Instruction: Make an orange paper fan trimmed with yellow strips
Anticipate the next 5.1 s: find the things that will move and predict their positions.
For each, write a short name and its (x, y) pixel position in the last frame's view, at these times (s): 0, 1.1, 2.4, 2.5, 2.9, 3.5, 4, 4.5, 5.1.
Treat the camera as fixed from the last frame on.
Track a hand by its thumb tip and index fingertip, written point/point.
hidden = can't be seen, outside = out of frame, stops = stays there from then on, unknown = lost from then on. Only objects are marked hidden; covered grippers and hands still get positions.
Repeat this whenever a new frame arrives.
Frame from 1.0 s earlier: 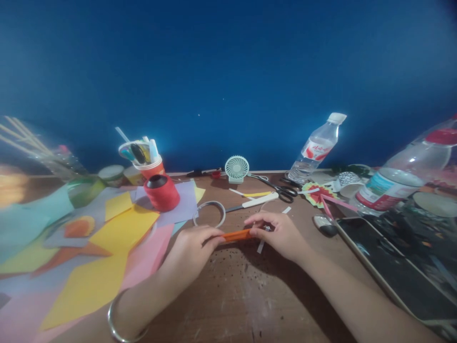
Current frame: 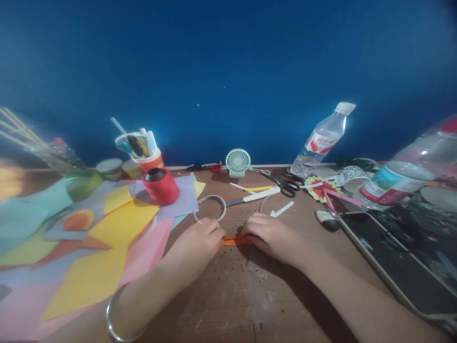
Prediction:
orange pleated paper with yellow trim: (236, 242) (233, 243) (238, 229) (238, 226) (236, 221) (237, 240) stops
left hand: (220, 240)/(221, 248) (217, 240)/(226, 247) (225, 234)/(228, 233) (223, 228)/(225, 228) (218, 224)/(219, 224) (220, 236)/(221, 245) (219, 238)/(223, 245) (217, 235)/(221, 241) (214, 238)/(223, 242)
right hand: (247, 236)/(243, 239) (249, 240)/(242, 241) (244, 232)/(244, 234) (246, 226)/(247, 229) (253, 218)/(249, 215) (256, 234)/(256, 237) (254, 234)/(250, 237) stops

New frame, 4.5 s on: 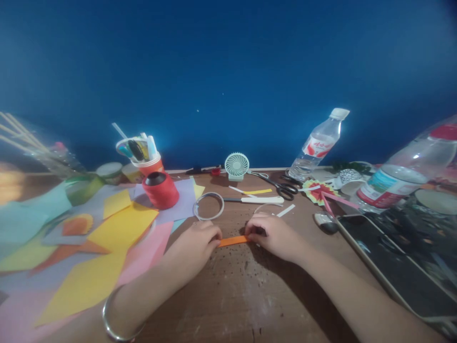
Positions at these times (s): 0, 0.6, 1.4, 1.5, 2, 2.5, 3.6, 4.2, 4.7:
orange pleated paper with yellow trim: (233, 241) (233, 242) (235, 242) (236, 243) (234, 245) (233, 238) (236, 229) (234, 230) (230, 239)
left hand: (216, 239)/(221, 245) (214, 241)/(222, 246) (209, 246)/(215, 253) (208, 246)/(214, 255) (219, 244)/(218, 247) (213, 241)/(221, 242) (217, 236)/(221, 233) (215, 234)/(219, 234) (228, 247)/(226, 233)
right hand: (251, 236)/(249, 238) (252, 237)/(250, 240) (251, 244)/(249, 245) (252, 243)/(252, 246) (249, 244)/(254, 241) (254, 236)/(255, 237) (252, 230)/(247, 226) (256, 226)/(252, 229) (246, 237)/(243, 235)

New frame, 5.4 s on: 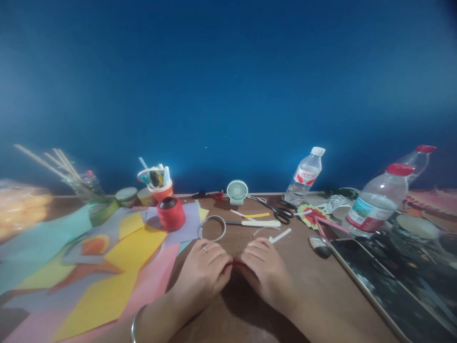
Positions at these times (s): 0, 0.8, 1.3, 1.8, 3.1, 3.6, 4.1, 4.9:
red thread spool: (171, 214) (171, 214) (171, 214) (171, 214) (171, 214) (169, 217) (193, 198) (243, 219)
left hand: (229, 261)/(229, 266) (229, 263)/(228, 259) (228, 264)/(228, 255) (229, 271)/(224, 246) (192, 237)/(202, 229) (170, 206)/(167, 193) (190, 196)/(187, 187) (243, 234)/(234, 204)
right hand: (241, 263)/(240, 267) (249, 256)/(250, 260) (249, 257)/(249, 259) (250, 256)/(249, 259) (262, 237)/(253, 239) (258, 240)/(251, 243) (254, 244)/(251, 244) (262, 234)/(262, 244)

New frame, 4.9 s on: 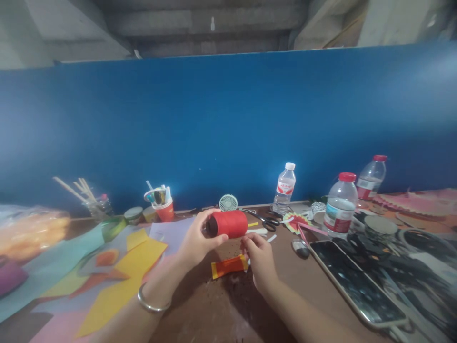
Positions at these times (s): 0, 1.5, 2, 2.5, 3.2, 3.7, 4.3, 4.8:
red thread spool: (228, 225) (192, 213) (181, 229) hidden hidden (170, 224) stops
white-handled knife: (253, 232) (253, 232) (253, 232) (253, 232) (253, 232) (253, 232) (240, 233) (236, 228)
left hand: (226, 235)/(220, 212) (191, 210)/(179, 198) (178, 209)/(182, 195) unknown
right hand: (244, 237)/(244, 245) (267, 213)/(269, 220) (254, 227)/(254, 229) (267, 220)/(267, 230) (277, 213)/(274, 222) (275, 216)/(273, 226) (249, 230)/(246, 231) (241, 225)/(240, 222)

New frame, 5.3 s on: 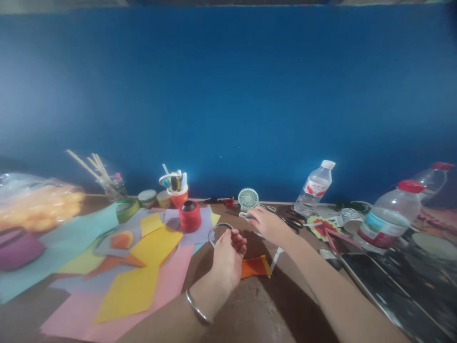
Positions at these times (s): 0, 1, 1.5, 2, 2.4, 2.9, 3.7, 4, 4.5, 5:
white-handled knife: (246, 216) (214, 225) (218, 227) (215, 231) (217, 235) (265, 225) (287, 233) (311, 242) stops
piece of red thread: hidden hidden hidden hidden hidden hidden (243, 289) (250, 257) (258, 242) hidden
left hand: (233, 231)/(236, 232) (233, 225)/(233, 231) (214, 214)/(209, 217) (197, 205)/(200, 209) (197, 203)/(200, 205) (209, 196)/(206, 209) (253, 226)/(246, 239) (252, 234)/(247, 241) (228, 239)/(224, 247) unknown
right hand: (249, 220)/(247, 218) (221, 226)/(225, 228) (220, 227)/(222, 229) (219, 229)/(223, 232) (223, 231)/(227, 236) (268, 223)/(269, 227) (270, 219)/(263, 220) (251, 243)/(249, 243) (293, 245)/(291, 249) (284, 243)/(277, 234)

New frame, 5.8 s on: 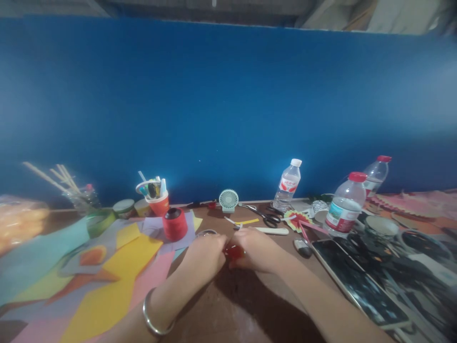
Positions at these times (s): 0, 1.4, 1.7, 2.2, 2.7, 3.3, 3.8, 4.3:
orange pleated paper with yellow trim: (233, 252) (236, 226) (232, 220) (222, 226) (223, 229) stops
left hand: (217, 252)/(223, 254) (213, 235)/(212, 235) (230, 231)/(229, 227) (224, 225)/(223, 229) (221, 223)/(218, 223) (219, 221)/(220, 215) (221, 223)/(219, 219) (220, 224)/(218, 219)
right hand: (232, 263)/(234, 253) (244, 227)/(239, 229) (237, 225)/(234, 230) (229, 233)/(226, 235) (228, 236)/(226, 238) (227, 238)/(227, 236) (227, 240)/(228, 234) (231, 234)/(230, 237)

